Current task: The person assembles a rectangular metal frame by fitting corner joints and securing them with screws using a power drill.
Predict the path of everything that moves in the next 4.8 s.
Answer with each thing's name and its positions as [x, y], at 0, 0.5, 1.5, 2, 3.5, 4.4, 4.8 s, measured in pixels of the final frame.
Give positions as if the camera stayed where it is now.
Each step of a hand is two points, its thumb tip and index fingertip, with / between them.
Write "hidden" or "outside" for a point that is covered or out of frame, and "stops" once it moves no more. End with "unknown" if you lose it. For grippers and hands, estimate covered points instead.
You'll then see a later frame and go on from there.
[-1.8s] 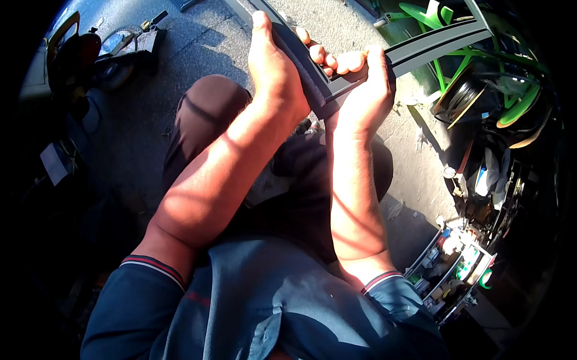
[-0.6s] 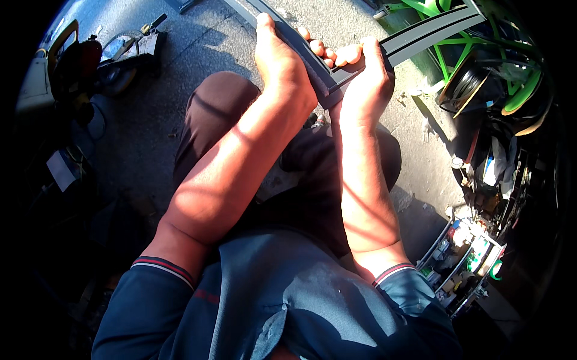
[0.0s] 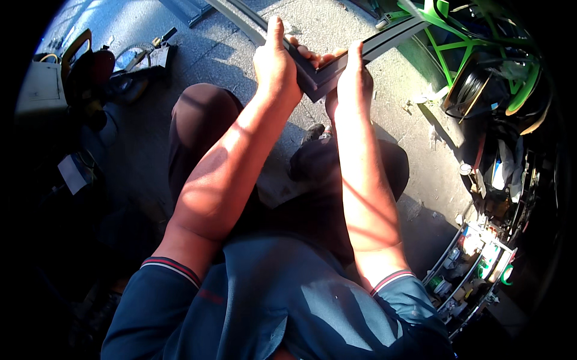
dark grey rectangular metal frame: [320, 31] [282, 25] [282, 53] stops
left hand: [275, 21]/[292, 41] [248, 52]/[262, 65] [265, 83]/[272, 93] [277, 104]/[277, 110] [288, 120]/[288, 126] [308, 96]/[320, 100] [307, 101]/[315, 102]
right hand: [363, 44]/[339, 54] [443, 86]/[426, 82] [355, 127]/[358, 126] [350, 124]/[353, 126] [343, 130]/[347, 131] [325, 106]/[323, 99] [335, 110]/[336, 106]

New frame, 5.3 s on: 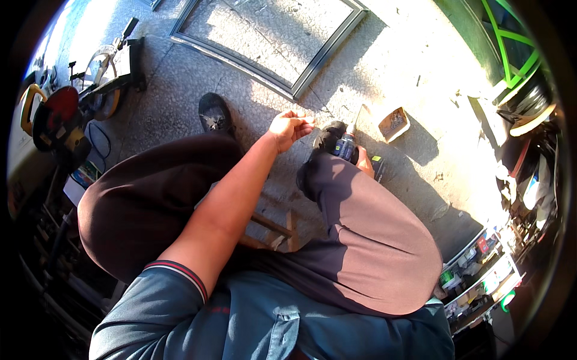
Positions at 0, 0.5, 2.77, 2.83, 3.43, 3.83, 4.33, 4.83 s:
blue and green cordless drill: [350, 150] [359, 137] [325, 109] [324, 108] [315, 90] [311, 89] [292, 87] [337, 96]
left hand: [303, 119]/[305, 116] [300, 106]/[298, 106] [298, 98]/[301, 97] [298, 98]/[301, 97] [302, 101]/[293, 103] [301, 101]/[294, 101] [299, 99]/[293, 101] [292, 111]/[292, 109]
right hand: [355, 160]/[359, 152] [355, 157]/[359, 147] [332, 127]/[341, 126] [331, 127]/[341, 126] [334, 113]/[338, 110] [331, 112]/[337, 111] [320, 105]/[328, 96] [346, 119]/[351, 118]

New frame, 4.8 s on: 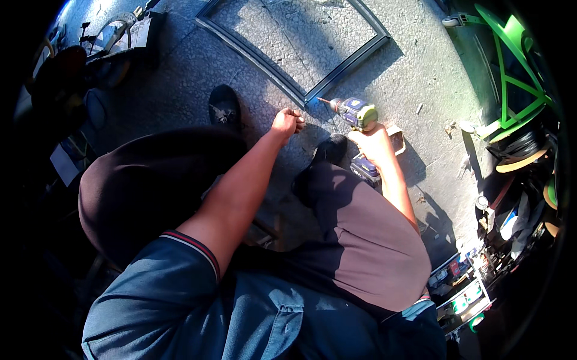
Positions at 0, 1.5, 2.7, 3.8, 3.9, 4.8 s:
blue and green cordless drill: [357, 116] [348, 121] [325, 95] [315, 89] [315, 90] [361, 135]
left hand: [297, 118]/[298, 115] [303, 102]/[309, 103] [310, 107]/[307, 114] [305, 107]/[299, 108] stops
right hand: [353, 135]/[357, 135] [343, 139]/[345, 139] [337, 110]/[340, 105] [336, 101]/[337, 97] [335, 101]/[336, 97] [359, 145]/[364, 140]

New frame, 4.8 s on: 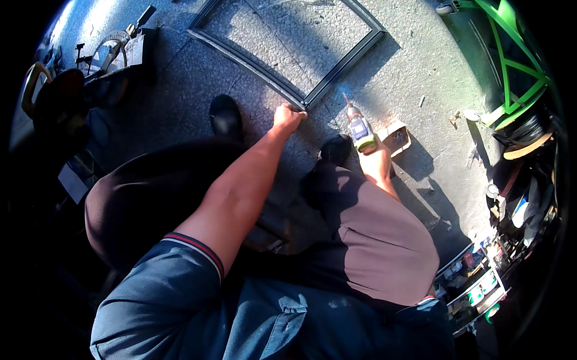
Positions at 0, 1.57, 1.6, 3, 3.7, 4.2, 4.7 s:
dark grey rectangular metal frame: [288, 38] [311, 47] [314, 49] [311, 74] [314, 58] stops
blue and green cordless drill: [362, 133] [339, 155] stops
left hand: [304, 113]/[298, 114] [234, 37]/[223, 36] [232, 28]/[219, 29] [313, 112]/[316, 111] [307, 111]/[310, 109] [294, 86]/[301, 93] [283, 76]/[301, 88]
right hand: [361, 144]/[366, 138] [368, 89]/[362, 92] [365, 89]/[359, 94] [351, 79]/[343, 88] [341, 81]/[332, 91] [337, 84]/[333, 89] [349, 72]/[340, 85]

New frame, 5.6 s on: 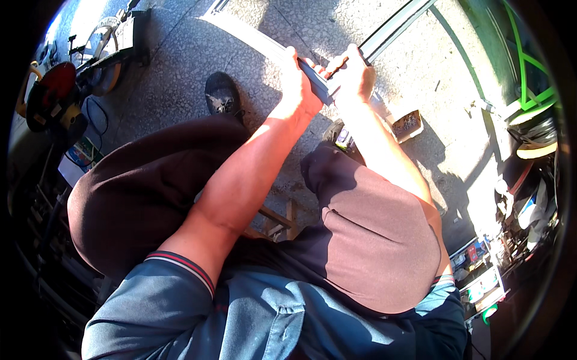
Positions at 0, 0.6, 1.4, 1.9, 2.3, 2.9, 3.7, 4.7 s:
dark grey rectangular metal frame: [317, 29] [316, 26] [305, 23] [305, 23] [305, 23] [305, 23] [305, 23] [310, 24]
blue and green cordless drill: [344, 138] [344, 138] [354, 136] [371, 126] [364, 125] [366, 126] [352, 114] [349, 105]
left hand: [289, 52]/[307, 66] [287, 63]/[293, 75] [300, 104]/[300, 102] [304, 88]/[304, 93] [306, 90]/[309, 92] [311, 90]/[314, 93] [311, 93]/[315, 93] [311, 99]/[315, 102]
right hand: [351, 47]/[343, 62] [328, 67]/[327, 76] [354, 149]/[364, 139] [363, 139]/[371, 128] [354, 136]/[362, 124] [353, 138]/[359, 127] [349, 130]/[356, 125] [347, 123]/[354, 114]

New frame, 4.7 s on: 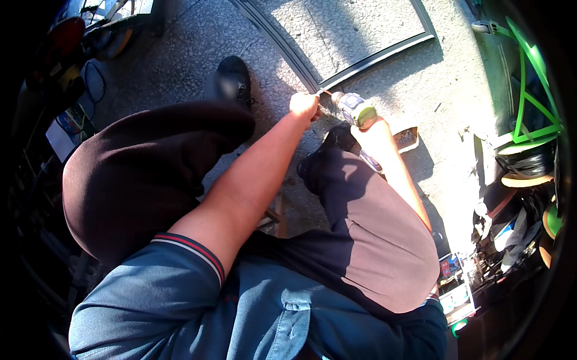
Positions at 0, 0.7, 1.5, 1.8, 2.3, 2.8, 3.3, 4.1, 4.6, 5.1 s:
blue and green cordless drill: [357, 111] [347, 98] [365, 122] [331, 132] [332, 136] [332, 136] [332, 136] [332, 130] [336, 132] [358, 128]
left hand: [317, 98]/[321, 102] [315, 95]/[313, 102] [314, 95]/[312, 98] [312, 94]/[307, 99] [302, 89]/[299, 94] [301, 94]/[300, 100] [352, 107]/[353, 108] [312, 87]/[307, 84] [300, 80]/[298, 78] [310, 80]/[311, 83]
right hand: [353, 128]/[359, 120] [352, 112]/[356, 109] [358, 136]/[365, 134] [333, 148]/[341, 130] [400, 136]/[399, 139] [393, 136]/[393, 138] [370, 117]/[368, 116] [340, 145]/[342, 120] [332, 146]/[347, 126] [347, 141]/[351, 128]

